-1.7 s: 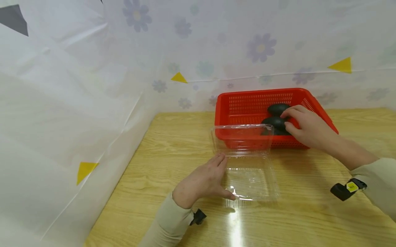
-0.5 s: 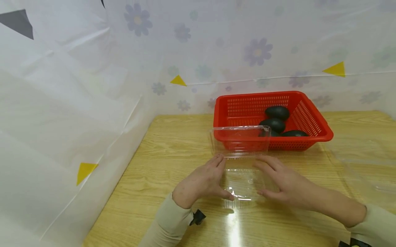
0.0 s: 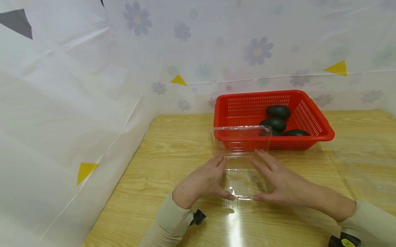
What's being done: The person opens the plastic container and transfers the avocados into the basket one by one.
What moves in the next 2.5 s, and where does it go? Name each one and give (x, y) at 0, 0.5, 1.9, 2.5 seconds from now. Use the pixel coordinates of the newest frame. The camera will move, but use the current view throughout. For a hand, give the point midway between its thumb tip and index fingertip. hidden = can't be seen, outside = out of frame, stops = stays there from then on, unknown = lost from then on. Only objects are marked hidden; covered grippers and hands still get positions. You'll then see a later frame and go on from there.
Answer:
clear plastic clamshell container: (243, 164) (240, 165) (198, 166) (192, 162)
right hand: (253, 177) (250, 177) (212, 178) (203, 173)

